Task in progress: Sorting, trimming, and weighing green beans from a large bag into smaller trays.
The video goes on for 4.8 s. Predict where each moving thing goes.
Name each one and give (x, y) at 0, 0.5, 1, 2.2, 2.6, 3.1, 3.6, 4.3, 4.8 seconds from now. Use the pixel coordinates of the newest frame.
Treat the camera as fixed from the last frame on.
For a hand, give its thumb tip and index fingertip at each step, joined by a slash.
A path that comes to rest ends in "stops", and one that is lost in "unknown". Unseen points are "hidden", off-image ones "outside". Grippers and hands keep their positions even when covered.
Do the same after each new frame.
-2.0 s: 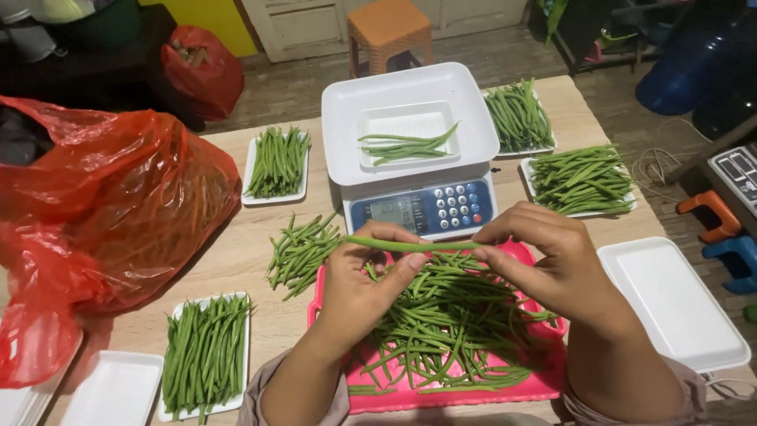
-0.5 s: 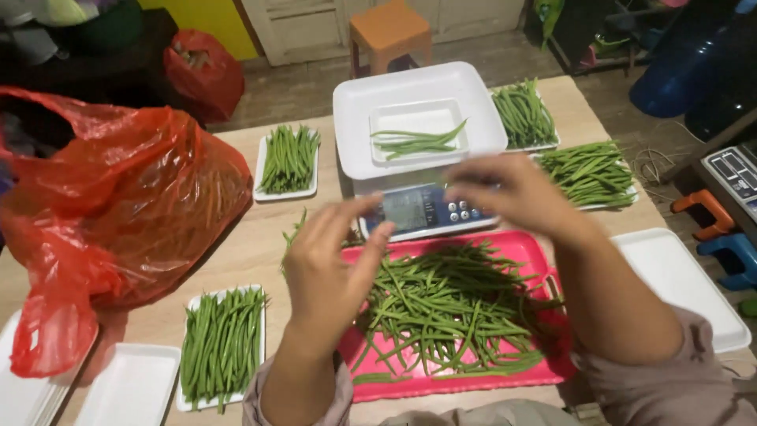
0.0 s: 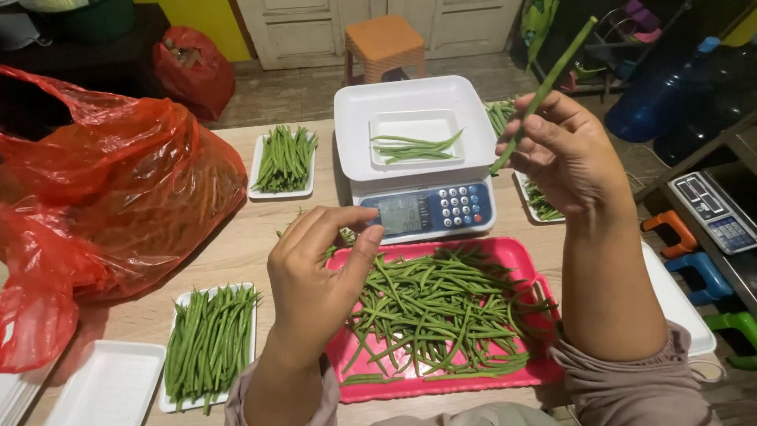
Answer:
long green bean: (543, 95) (452, 114) hidden hidden hidden hidden hidden hidden hidden
wavy green bean: hidden hidden hidden (472, 241) (451, 241) (431, 225) (437, 223) (441, 238) (367, 204)
left hand: (377, 228)/(375, 221) (360, 231)/(363, 230) (350, 238)/(349, 238) (452, 256)/(442, 217) (436, 234)/(438, 230) (411, 217)/(414, 217) (409, 218)/(406, 212) (432, 233)/(427, 230) (352, 206)/(346, 206)
right hand: (524, 124)/(520, 107) (449, 116)/(446, 102) (434, 138)/(422, 127) (500, 248)/(494, 240) (494, 234)/(477, 230) (487, 244)/(481, 243) (491, 234)/(491, 239) (448, 251)/(444, 227) (469, 230)/(468, 212)

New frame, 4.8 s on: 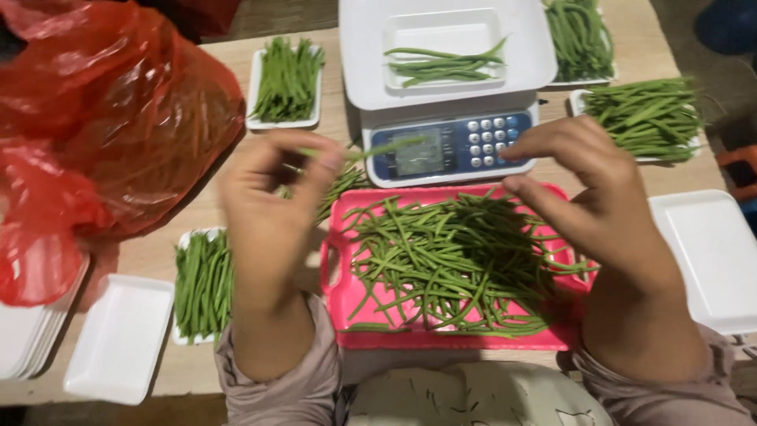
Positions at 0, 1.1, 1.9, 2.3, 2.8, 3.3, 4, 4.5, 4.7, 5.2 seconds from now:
wavy green bean: (364, 151) outside outside (147, 152) (161, 151) (162, 152) (155, 154) (153, 140) (158, 136) (193, 148)
short green bean: hidden hidden hidden hidden (206, 119) (198, 128) (197, 151) (201, 161) (233, 144) hidden
left hand: (344, 154)/(336, 153) outside outside outside/(21, 169) (115, 166)/(130, 154) (128, 165)/(133, 153) (136, 162)/(142, 151) (131, 154)/(131, 147) (134, 154)/(132, 142) (157, 161)/(158, 146)
right hand: (500, 184)/(501, 161) (325, 149)/(322, 152) (270, 175)/(280, 175) (255, 116)/(252, 108) (224, 140)/(229, 124) (216, 158)/(206, 132) (209, 172)/(201, 152) (222, 184)/(216, 167) (249, 158)/(244, 140) (252, 119)/(247, 111)

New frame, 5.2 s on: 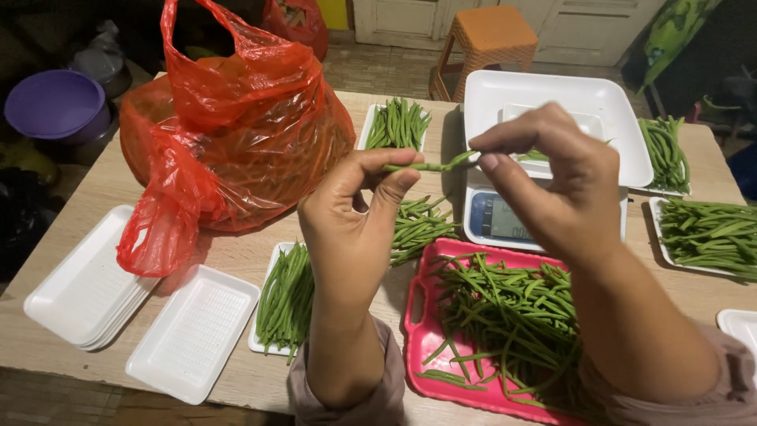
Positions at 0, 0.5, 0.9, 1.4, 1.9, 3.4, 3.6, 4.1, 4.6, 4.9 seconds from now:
wavy green bean: (431, 167) (431, 181) (434, 183) (432, 183) (433, 183) (518, 158) (540, 115) hidden hidden hidden
left hand: (415, 170)/(413, 158) (424, 176)/(428, 169) (421, 174)/(423, 166) (421, 175)/(423, 167) (418, 171)/(420, 166) (438, 171)/(430, 143) (422, 163)/(411, 140) (429, 155)/(423, 148) (509, 187)/(503, 182) (546, 197)/(536, 193)
right hand: (480, 155)/(477, 149) (449, 172)/(449, 176) (455, 179)/(454, 176) (447, 179)/(450, 177) (449, 185)/(450, 183) (488, 160)/(480, 155) (546, 125)/(544, 122) (565, 143)/(562, 128) (596, 265)/(590, 256) (554, 312)/(555, 308)

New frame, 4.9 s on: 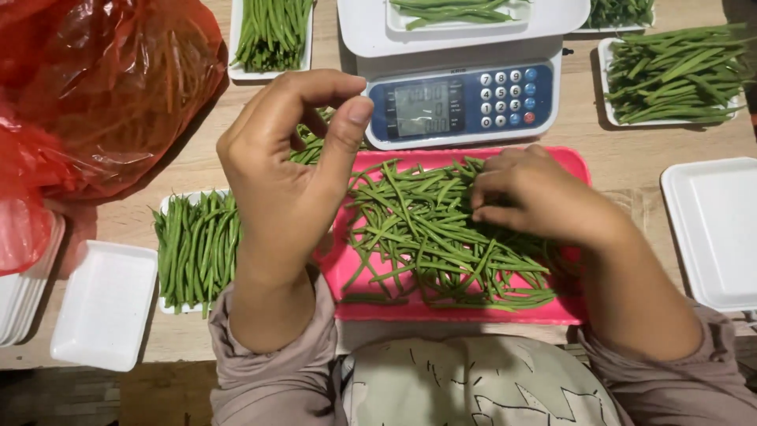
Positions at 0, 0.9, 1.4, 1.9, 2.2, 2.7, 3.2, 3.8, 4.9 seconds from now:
green bean: hidden hidden (500, 190) (500, 156) (466, 143) (459, 125) outside hidden hidden
left hand: (360, 99)/(358, 93) (339, 103)/(338, 96) (480, 179)/(478, 156) (492, 185)/(489, 173) (450, 137)/(456, 120) (442, 131)/(436, 104) (319, 99)/(280, 41) (254, 113)/(216, 64) (344, 144)/(336, 110)
right hand: (479, 214)/(481, 208) (510, 200)/(507, 195) (517, 192)/(516, 187) (518, 149)/(510, 117) (519, 136)/(493, 133) (497, 156)/(492, 146) outside (529, 160)/(518, 167) (507, 180)/(500, 179)

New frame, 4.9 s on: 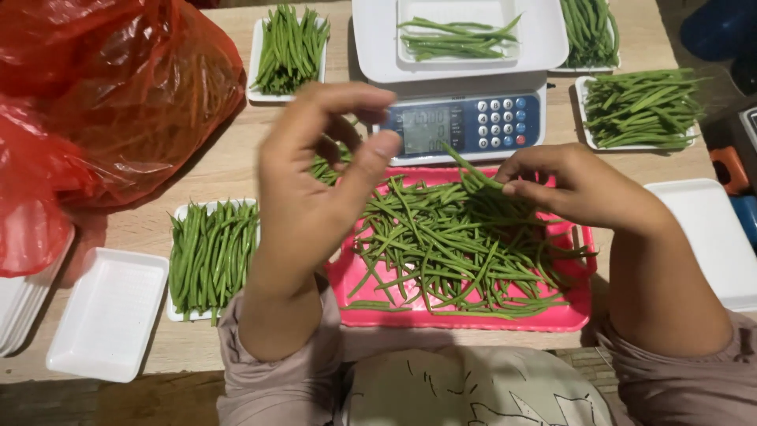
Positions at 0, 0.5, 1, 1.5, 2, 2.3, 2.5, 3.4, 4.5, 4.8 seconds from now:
curved green bean: (478, 173) (487, 160) (494, 161) (527, 130) (474, 120) (460, 23) (453, 19) hidden hidden hidden
curved green bean: hidden hidden hidden hidden hidden hidden hidden (428, 102) (458, 110) (456, 24)
left hand: (395, 136)/(390, 108) (452, 149)/(455, 135) (496, 160)/(486, 144) (476, 153)/(478, 142) (441, 130)/(442, 113) (358, 88)/(351, 63) (353, 92)/(349, 73) (410, 118)/(392, 125) (421, 128)/(411, 120) (380, 114)/(372, 97)
right hand: (509, 189)/(502, 189) (529, 178)/(509, 182) (495, 181)/(496, 172) (526, 138)/(511, 127) (488, 124)/(490, 107) (488, 27)/(496, 24) (482, 22)/(493, 15) (465, 111)/(454, 99) (507, 97)/(509, 94) (501, 25)/(503, 28)

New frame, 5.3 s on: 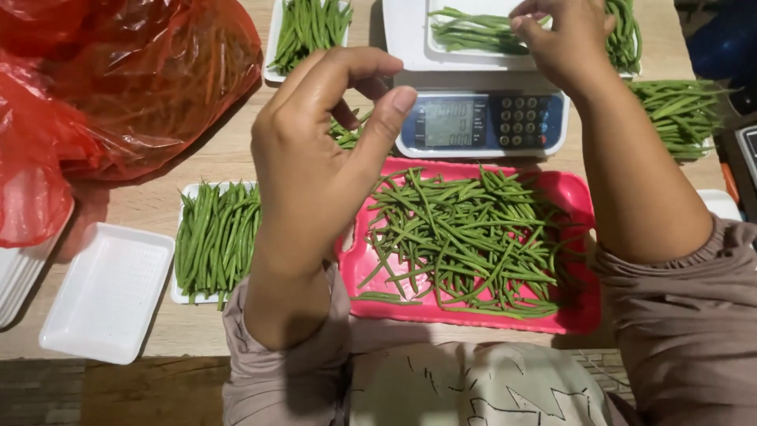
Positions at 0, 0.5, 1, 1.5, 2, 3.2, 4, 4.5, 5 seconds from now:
green bean: hidden hidden hidden hidden hidden hidden (467, 192) (454, 175) (464, 174)
left hand: (405, 87)/(396, 76) (415, 87)/(405, 81) (418, 90)/(409, 82) (418, 91)/(412, 85) (421, 94)/(411, 86) (425, 98)/(419, 90) (451, 139)/(441, 113) (438, 124)/(428, 134) (434, 123)/(414, 137)
right hand: (515, 18)/(518, 16) (459, 238)/(467, 228) (488, 195)/(489, 196) (495, 214)/(499, 209) (454, 209)/(452, 206) (417, 200)/(420, 192) (454, 166)/(451, 163) (461, 168)/(454, 164) (477, 207)/(470, 198)

